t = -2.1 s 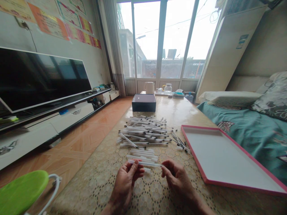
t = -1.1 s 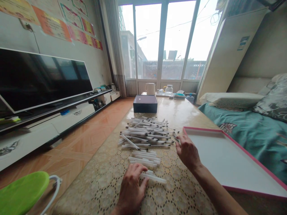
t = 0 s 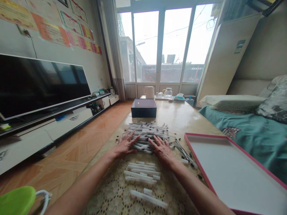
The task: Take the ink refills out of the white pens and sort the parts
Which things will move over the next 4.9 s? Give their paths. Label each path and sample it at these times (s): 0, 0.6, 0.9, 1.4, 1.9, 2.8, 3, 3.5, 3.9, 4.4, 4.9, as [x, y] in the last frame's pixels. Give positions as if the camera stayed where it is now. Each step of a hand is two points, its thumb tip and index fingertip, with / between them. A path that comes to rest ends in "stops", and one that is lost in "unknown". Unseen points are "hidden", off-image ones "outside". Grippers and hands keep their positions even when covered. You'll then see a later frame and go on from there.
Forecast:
pile of white pens: [144, 136] [147, 130] [147, 130] [149, 132] stops
white pen: hidden hidden [156, 138] [151, 151] [162, 193] [190, 193] [191, 174] [159, 184] [141, 182] [144, 183] [144, 182]
left hand: [136, 150]/[140, 137] [144, 140]/[146, 129] [143, 143]/[144, 130] [133, 156]/[136, 142] [151, 190]/[152, 191] [143, 194]/[139, 211] [142, 184]/[140, 190] [154, 190]/[156, 183] [138, 179]/[140, 177] [142, 181]/[144, 179] [143, 182]/[144, 179]
right hand: [155, 150]/[149, 140] [160, 140]/[155, 132] [161, 143]/[157, 137] [162, 153]/[161, 155] [180, 202]/[179, 205] [191, 202]/[198, 210] [197, 184]/[195, 186] [163, 193]/[163, 200] [164, 185]/[162, 203] [163, 188]/[163, 205] [164, 188]/[162, 195]

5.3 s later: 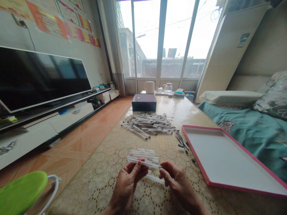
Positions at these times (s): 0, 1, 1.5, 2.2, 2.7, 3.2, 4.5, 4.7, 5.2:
white pen: [144, 163] [145, 163] [145, 164] [146, 164] [146, 165] [145, 164] [141, 166] [143, 169] [145, 177]
left hand: [143, 163]/[144, 161] [143, 162]/[145, 162] [143, 162]/[145, 161] [143, 163]/[145, 161] [144, 163]/[146, 162] [144, 163]/[145, 162] [142, 162]/[139, 161] [141, 162]/[134, 154] [141, 164]/[138, 156]
right hand: [160, 168]/[160, 175] [161, 168]/[160, 174] [162, 167]/[160, 177] [163, 166]/[160, 176] [163, 166]/[160, 178] [161, 167]/[161, 174] [191, 144]/[193, 147] [188, 139]/[191, 140] [155, 135]/[155, 132]

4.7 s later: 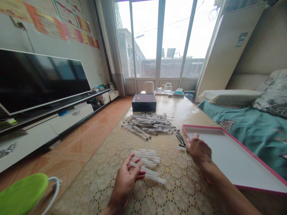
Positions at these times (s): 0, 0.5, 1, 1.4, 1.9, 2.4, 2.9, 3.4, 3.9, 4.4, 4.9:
white pen: [144, 169] [146, 176] [150, 179] stops
white pen: hidden [153, 133] [158, 137] [159, 167] [160, 183] [160, 181] [159, 182] [160, 183] [177, 159] [163, 162] [146, 162]
left hand: [142, 163]/[135, 154] [143, 164]/[139, 157] [142, 162]/[142, 158] [147, 167]/[150, 166] [160, 186]/[156, 190] [158, 181]/[151, 196] [157, 179]/[146, 196] [156, 185]/[150, 189] [138, 159]/[137, 169] [151, 164]/[151, 157] [144, 162]/[145, 160]
right hand: [189, 139]/[192, 139] [155, 135]/[156, 132] [166, 141]/[166, 142] [175, 170]/[173, 172] [165, 187]/[171, 194] [163, 184]/[168, 188] [162, 186]/[167, 189] [164, 186]/[170, 199] [179, 163]/[183, 170] [164, 167]/[166, 173] [166, 161]/[164, 175]

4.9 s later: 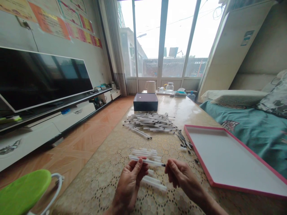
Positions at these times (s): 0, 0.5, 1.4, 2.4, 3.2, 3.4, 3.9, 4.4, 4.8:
white pen: [147, 161] [147, 161] [148, 163] [148, 163] [147, 163] [148, 163] [146, 161] [138, 158] [148, 167]
thin ink refill: hidden hidden hidden hidden hidden hidden [164, 163] [178, 151] [185, 132]
left hand: [145, 161]/[146, 159] [145, 161]/[146, 160] [146, 162]/[147, 160] [146, 161]/[147, 160] [146, 161]/[147, 160] [145, 161]/[147, 160] [145, 160]/[145, 159] [140, 157]/[137, 156] [147, 169]/[149, 166]
right hand: [167, 160]/[165, 175] [164, 165]/[163, 175] [166, 163]/[166, 176] [165, 163]/[164, 175] [164, 164]/[163, 173] [164, 164]/[162, 169] [164, 164]/[166, 166] [190, 149]/[192, 156] [192, 134]/[193, 134]

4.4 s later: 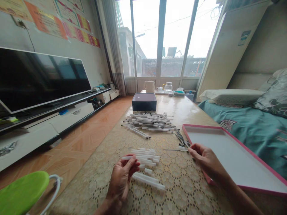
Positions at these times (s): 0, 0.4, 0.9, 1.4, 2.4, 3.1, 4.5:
white pen: [137, 158] [146, 167] [148, 167] [148, 168] [149, 167] [149, 167] hidden
thin ink refill: [176, 150] [183, 132] hidden hidden hidden hidden hidden
white pen: hidden hidden hidden [158, 134] [164, 194] [177, 161] [147, 165]
white pen: hidden hidden hidden [157, 136] [163, 136] stops
translucent pen cap: hidden hidden hidden hidden [158, 193] [144, 151] [150, 150]
left hand: [138, 157]/[136, 156] [145, 168]/[148, 165] [145, 170]/[149, 165] [144, 167]/[147, 163] [161, 197]/[155, 199] [143, 158]/[145, 149] [146, 163]/[147, 162]
right hand: [187, 148]/[190, 155] [190, 133]/[191, 134] [172, 130]/[171, 130] [167, 135]/[166, 136] [166, 199]/[174, 203] [178, 167]/[179, 173] [165, 166]/[164, 179]

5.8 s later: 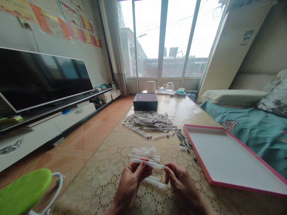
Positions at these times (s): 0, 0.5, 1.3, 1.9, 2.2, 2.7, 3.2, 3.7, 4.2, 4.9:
white pen: [148, 164] [148, 164] [147, 162] [152, 172] stops
thin ink refill: hidden hidden [164, 167] [188, 142] [181, 132] hidden hidden hidden hidden hidden
white pen: [164, 136] [164, 136] [164, 136] [164, 136] [164, 136] [159, 133] [161, 183] [164, 192] [167, 187] [190, 154]
left hand: [147, 162]/[148, 161] [146, 162]/[149, 161] [146, 161]/[147, 160] [152, 175]/[154, 175] [148, 178]/[155, 175] [150, 174]/[154, 172] [161, 185]/[158, 187] [164, 194]/[159, 198] [164, 189]/[160, 200] [145, 160]/[146, 163]
right hand: [165, 167]/[163, 174] [165, 167]/[164, 177] [165, 166]/[165, 172] [195, 141]/[196, 144] [184, 132]/[185, 131] [165, 133]/[162, 134] [168, 187]/[171, 193] [165, 196]/[174, 201] [170, 193]/[178, 196] [197, 162]/[196, 161]

